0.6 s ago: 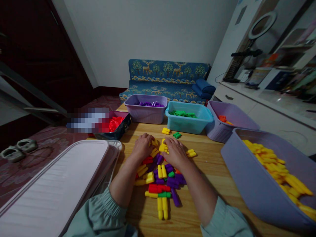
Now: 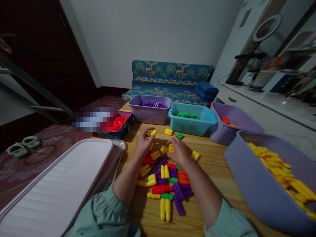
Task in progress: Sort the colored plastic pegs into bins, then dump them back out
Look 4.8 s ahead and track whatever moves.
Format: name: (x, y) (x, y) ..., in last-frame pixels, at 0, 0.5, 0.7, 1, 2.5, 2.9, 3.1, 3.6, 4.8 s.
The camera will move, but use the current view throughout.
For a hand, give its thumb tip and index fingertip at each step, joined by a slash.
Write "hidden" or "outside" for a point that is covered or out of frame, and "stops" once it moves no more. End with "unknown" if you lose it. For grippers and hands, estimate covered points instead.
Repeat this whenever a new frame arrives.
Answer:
bunch of yellow pegs: (170, 148) (166, 141) (169, 142) (166, 145) (165, 137) (164, 143) (166, 142) (167, 145) (173, 140)
left hand: (155, 136)/(155, 130) (163, 136)/(164, 134) (167, 139)/(168, 139) (172, 148)/(172, 143) (154, 130)/(163, 131) (156, 129)/(167, 132) (159, 131)/(169, 134) (166, 138)/(172, 136) (170, 143)/(172, 135)
right hand: (167, 153)/(167, 144) (168, 146)/(164, 138) (164, 142)/(164, 137) (189, 129)/(185, 135) (169, 137)/(168, 136) (161, 147)/(163, 143) (166, 143)/(167, 137) (163, 148)/(163, 140) (169, 140)/(171, 136)

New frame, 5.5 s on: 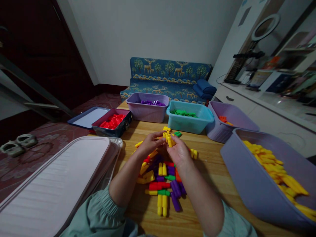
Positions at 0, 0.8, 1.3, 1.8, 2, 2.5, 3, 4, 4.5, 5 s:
bunch of yellow pegs: (169, 139) (190, 134) (236, 124) hidden hidden hidden hidden hidden hidden hidden
small bunch of yellow pegs: hidden hidden (193, 154) (193, 154) (193, 154) (194, 153) (172, 156) (175, 143) (170, 145) (170, 146)
left hand: (169, 140)/(169, 133) (169, 143)/(168, 137) (168, 144)/(167, 138) (168, 144)/(167, 138) (168, 144)/(167, 138) (154, 143)/(156, 139) (153, 156)/(159, 149) (168, 142)/(170, 139) (168, 143)/(169, 137) (169, 143)/(170, 136)
right hand: (170, 133)/(171, 132) (193, 127)/(194, 127) (230, 120)/(241, 115) (234, 140)/(233, 135) (213, 139)/(215, 131) (193, 156)/(193, 150) (171, 157)/(170, 151) (173, 141)/(174, 138) (166, 147)/(169, 142) (166, 150)/(170, 143)

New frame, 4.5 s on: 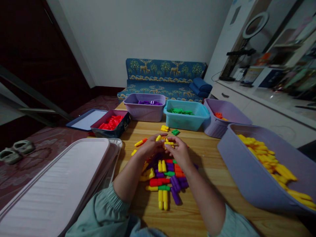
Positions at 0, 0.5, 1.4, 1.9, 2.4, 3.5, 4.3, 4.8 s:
small bunch of yellow pegs: (168, 142) (168, 144) (175, 139) (253, 132) hidden hidden hidden hidden
bunch of purple pegs: (183, 153) (183, 153) (183, 153) (183, 153) (183, 153) (178, 152) (171, 137) (166, 140)
left hand: (167, 141)/(167, 134) (167, 141)/(168, 134) (168, 140)/(167, 134) (165, 140)/(166, 136) (161, 139)/(163, 135) (155, 154)/(158, 151) (169, 145)/(168, 142) (173, 140)/(172, 141)
right hand: (165, 144)/(167, 139) (165, 147)/(168, 140) (171, 139)/(172, 138) (265, 130)/(250, 125) (191, 134)/(192, 133) (175, 157)/(177, 149) (173, 138)/(171, 132) (170, 142)/(165, 134)

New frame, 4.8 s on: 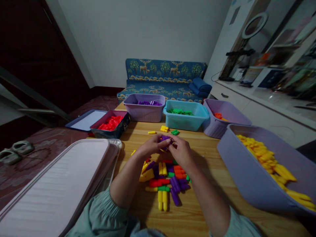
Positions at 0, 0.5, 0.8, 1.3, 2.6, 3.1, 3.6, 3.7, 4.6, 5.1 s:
bunch of purple pegs: (165, 140) (165, 139) (160, 138) (157, 138) (157, 137) (162, 140) stops
left hand: (172, 141)/(172, 141) (169, 138)/(169, 141) (165, 133)/(165, 139) (163, 132)/(163, 137) (163, 132)/(161, 135) (165, 133)/(166, 134) (172, 144)/(169, 135) stops
right hand: (169, 142)/(165, 134) (167, 144)/(165, 135) (166, 146)/(166, 140) (165, 165)/(162, 157) (168, 156)/(167, 150) (166, 141)/(167, 139) (165, 143)/(167, 142) (166, 142)/(167, 142) (165, 144)/(166, 133) (165, 146)/(164, 133)

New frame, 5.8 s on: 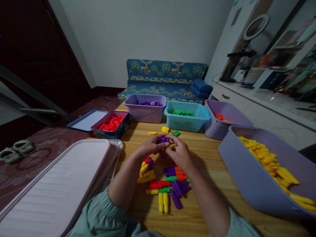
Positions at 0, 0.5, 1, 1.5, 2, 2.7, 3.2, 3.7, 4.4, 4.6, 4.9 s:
bunch of purple pegs: (164, 141) (165, 140) (164, 139) (165, 139) (165, 139) (165, 139) (164, 139) (164, 139) (162, 136) (160, 136) (165, 141)
left hand: (172, 144)/(173, 137) (171, 142)/(173, 136) (171, 142)/(171, 135) (171, 142)/(170, 136) (171, 141)/(170, 136) (171, 141)/(170, 136) (171, 141)/(170, 136) (171, 141)/(169, 135) (166, 139)/(165, 132) (163, 135)/(164, 135) (166, 135)/(167, 141)
right hand: (167, 147)/(165, 136) (167, 145)/(166, 136) (167, 145)/(165, 137) (167, 144)/(166, 137) (167, 144)/(166, 138) (167, 144)/(165, 138) (166, 144)/(165, 138) (167, 143)/(166, 138) (172, 140)/(173, 140) (173, 140)/(175, 141) (167, 142)/(167, 137)

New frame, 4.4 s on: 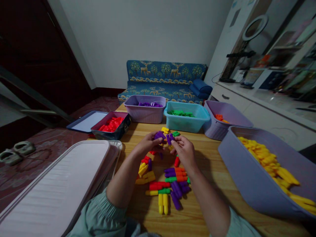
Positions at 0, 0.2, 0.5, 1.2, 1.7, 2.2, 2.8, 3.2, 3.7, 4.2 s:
bunch of purple pegs: (162, 137) (160, 137) (164, 141) (158, 142) (158, 142) (166, 143) (164, 142) (163, 142) (154, 118) (149, 104)
left hand: (166, 139)/(165, 133) (162, 135)/(163, 136) (165, 136)/(166, 142) (163, 143)/(159, 146) (163, 144)/(159, 146) (167, 144)/(165, 146) (170, 146)/(168, 134) (168, 146)/(165, 141) (158, 122)/(154, 113) (148, 109)/(146, 100)
right hand: (172, 140)/(173, 141) (173, 141)/(175, 142) (167, 142)/(167, 138) (171, 174)/(166, 165) (171, 159)/(168, 153) (169, 142)/(168, 141) (174, 132)/(164, 134) (164, 143)/(163, 138) (154, 117)/(153, 116) (153, 110)/(155, 105)

